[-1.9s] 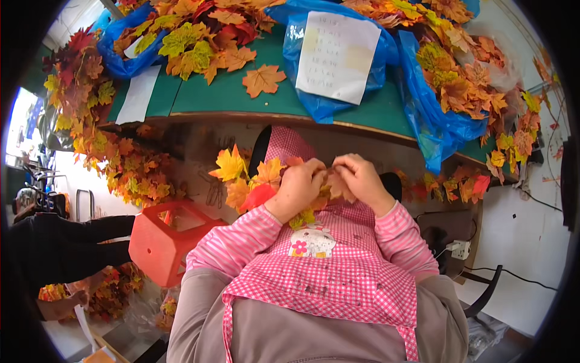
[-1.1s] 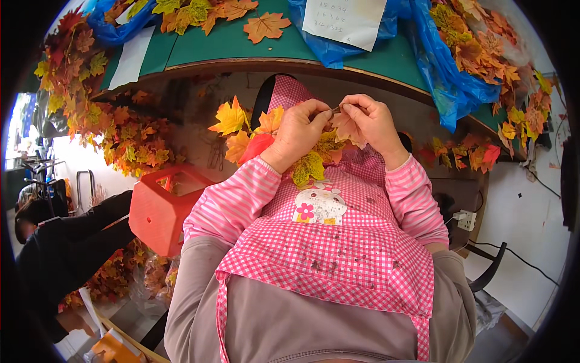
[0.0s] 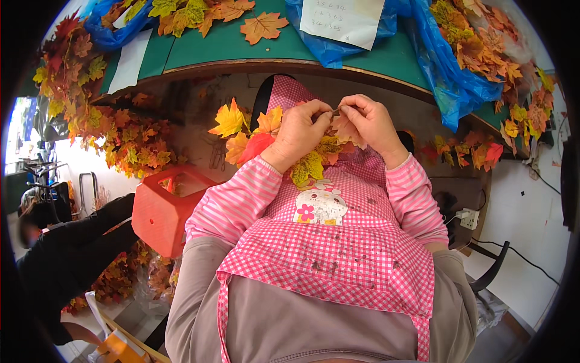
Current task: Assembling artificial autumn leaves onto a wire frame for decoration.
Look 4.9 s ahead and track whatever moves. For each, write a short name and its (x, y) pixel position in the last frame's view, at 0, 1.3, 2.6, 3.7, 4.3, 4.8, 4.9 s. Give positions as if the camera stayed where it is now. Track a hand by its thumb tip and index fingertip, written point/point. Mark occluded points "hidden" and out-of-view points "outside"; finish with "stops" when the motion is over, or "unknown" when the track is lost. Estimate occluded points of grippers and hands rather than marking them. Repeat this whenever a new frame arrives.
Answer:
wire branch with autumn leaves: (268, 130) (264, 131) (282, 123) (284, 124) (279, 122) (274, 112) (273, 112)
yellow-green maple leaf: hidden hidden hidden (446, 32) (436, 56) (352, 114) (352, 116)
left hand: (328, 114)/(328, 111) (328, 111)/(330, 116) (337, 118)/(340, 115) (340, 138)/(342, 136) (337, 129)/(338, 123) (334, 101)/(333, 98) (333, 101)/(332, 99)
right hand: (346, 108)/(342, 106) (336, 137)/(333, 121) (420, 87)/(417, 84) (440, 30)/(440, 31) (444, 44)/(445, 43) (355, 92)/(351, 88) (354, 93)/(350, 89)

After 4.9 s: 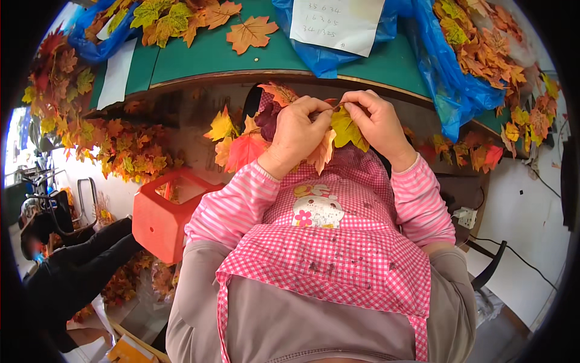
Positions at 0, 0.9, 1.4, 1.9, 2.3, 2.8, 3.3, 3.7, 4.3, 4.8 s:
wire branch with autumn leaves: (266, 127) (265, 129) (268, 126) (263, 132) (262, 137) (259, 136) (260, 136) (260, 141) (262, 137) (265, 130)
yellow-green maple leaf: (348, 129) (349, 132) (339, 137) (333, 139) (334, 144) (330, 157) (332, 137) (340, 146) (316, 155) (326, 148)
left hand: (327, 114)/(327, 110) (327, 118)/(327, 114) (326, 120)/(326, 116) (324, 119)/(324, 109) (323, 115)/(324, 109) (335, 125)/(330, 115) (321, 109)/(326, 101) (321, 120)/(328, 109) (319, 127)/(320, 78) (324, 121)/(338, 89)
right hand: (350, 104)/(346, 100) (349, 109)/(344, 103) (340, 116)/(337, 111) (334, 123)/(335, 116) (336, 124)/(334, 106) (330, 136)/(335, 113) (340, 132)/(342, 116) (339, 115)/(339, 105) (359, 104)/(352, 101) (363, 104)/(359, 105)

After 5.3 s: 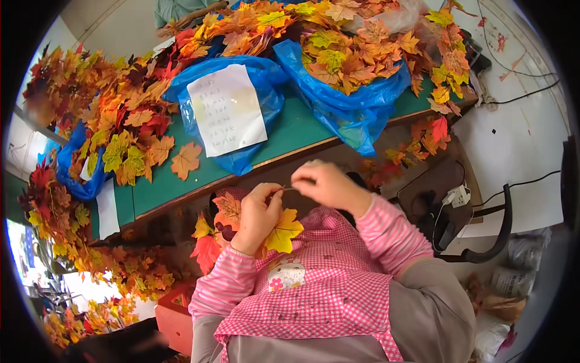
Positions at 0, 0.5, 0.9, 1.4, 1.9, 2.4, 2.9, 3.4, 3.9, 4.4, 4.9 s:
wire branch with autumn leaves: (236, 225) (232, 227) (246, 212) (256, 221) (241, 236) (239, 237) (238, 237) (227, 236) (218, 242) (216, 239) (228, 234)
yellow-green maple leaf: (284, 231) (273, 239) (275, 226) (313, 225) (299, 230) (297, 232) (298, 243) (286, 231) (274, 246) (262, 231) (280, 233)
orange-brown maple leaf: hidden hidden (376, 29) (341, 210) (311, 215) (308, 215) (298, 223) (285, 221) (285, 215) (271, 191) (291, 211)
left hand: (279, 193)/(280, 189) (283, 204)/(284, 202) (288, 197)/(289, 199) (313, 201)/(314, 199) (292, 207)/(295, 207) (290, 210)/(292, 207) (290, 217)/(289, 215) (276, 200)/(284, 206) (271, 218)/(270, 213) (261, 199)/(259, 189) (274, 197)/(277, 187)
right hand: (299, 180)/(299, 176) (342, 72)/(343, 69) (361, 40)/(361, 41) (336, 193)/(333, 188) (306, 199)/(301, 197) (304, 202)/(299, 198) (297, 209)/(293, 206) (286, 218)/(277, 210) (286, 200)/(284, 200) (278, 180)/(272, 168) (286, 188)/(279, 184)

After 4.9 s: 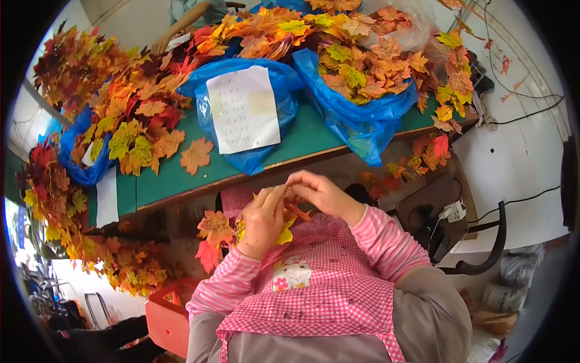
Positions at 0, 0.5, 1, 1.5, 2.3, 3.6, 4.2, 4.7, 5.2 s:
wire branch with autumn leaves: (234, 231) (248, 227) (248, 222) (249, 226) (243, 226) (244, 232) (243, 225) (242, 227) (240, 219)
yellow-green maple leaf: (285, 232) (284, 248) (280, 241) (288, 242) hidden (280, 245) (275, 247) (279, 240) (285, 231)
orange-brown maple leaf: (297, 211) (301, 232) (297, 225) (304, 225) (301, 221) (299, 225) (294, 228) (297, 232) (298, 212)
bunch of yellow-orange leaves: (292, 29) (292, 29) (290, 29) (289, 28) (248, 38) (236, 6) (300, 50) (310, 52) (310, 52)
yellow-orange maple leaf: hidden hidden hidden hidden hidden hidden hidden (302, 2) (319, 194)
left hand: (282, 197)/(286, 187) (296, 216)/(296, 213) (291, 211)/(292, 209) (297, 213)/(298, 211) (291, 213)/(294, 213) (293, 218)/(297, 218) (289, 216)/(290, 216) (290, 220)/(289, 219) (288, 189)/(289, 185)
right hand: (294, 189)/(287, 185) (324, 69)/(322, 71) (314, 24)/(316, 23) (322, 23)/(320, 22) (161, 134)/(161, 132) outside (319, 39)/(322, 39) (326, 5)/(328, 5) (303, 180)/(301, 175)

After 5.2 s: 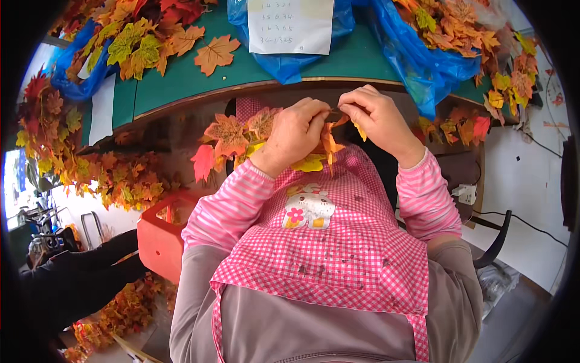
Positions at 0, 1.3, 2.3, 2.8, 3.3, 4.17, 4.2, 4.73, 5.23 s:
wire branch with autumn leaves: (258, 139) (252, 141) (231, 164) (233, 149) (232, 151) (242, 154) (241, 153) (237, 157) (249, 149)
yellow-orange maple leaf: (361, 130) (374, 121) (313, 118) (316, 118) (315, 110) (324, 148) (321, 143) (312, 147) (329, 130)
left hand: (323, 115)/(325, 110) (314, 121)/(314, 120) (288, 119)/(285, 113) (297, 119)/(294, 113) (290, 113)/(290, 103) (311, 129)/(309, 123) (309, 129)/(308, 124) (298, 133)/(296, 129) (311, 125)/(312, 121)
right hand: (346, 109)/(345, 102) (325, 122)/(323, 117) (321, 99)/(313, 91) (326, 109)/(320, 105) (325, 97)/(318, 95) (320, 126)/(316, 120) (319, 127)/(315, 121) (313, 130)/(306, 123) (386, 84)/(385, 81)

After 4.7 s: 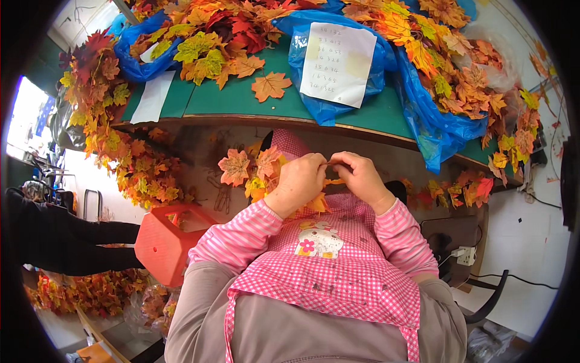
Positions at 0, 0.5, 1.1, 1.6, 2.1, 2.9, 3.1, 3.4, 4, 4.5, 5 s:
wire branch with autumn leaves: (267, 174) (280, 170) (281, 166) (282, 164) (277, 169) stops
yellow-orange maple leaf: (333, 181) (350, 171) (346, 174) (352, 180) (346, 181) hidden hidden hidden (338, 146) (344, 135) hidden
olive-green maple leaf: hidden hidden (441, 109) (468, 100) (461, 73) (351, 160) (349, 163) (341, 166) (350, 177) (353, 171) (351, 185)
left hand: (324, 167)/(323, 164) (336, 163)/(337, 160) (335, 165)/(337, 161) (340, 171)/(342, 169) (334, 172)/(335, 169) (337, 155)/(337, 151) (336, 157)/(336, 153) (333, 161)/(333, 155) (331, 162)/(332, 161) (344, 157)/(349, 145) (345, 168)/(345, 165)
right hand: (337, 167)/(332, 160) (403, 137)/(402, 134) (451, 111)/(449, 109) (468, 95)/(465, 94) (476, 90)/(479, 90) (351, 148)/(352, 146) (351, 152)/(349, 149) (343, 156)/(341, 154) (361, 162)/(361, 152) (358, 161)/(361, 159) (357, 160)/(357, 157)

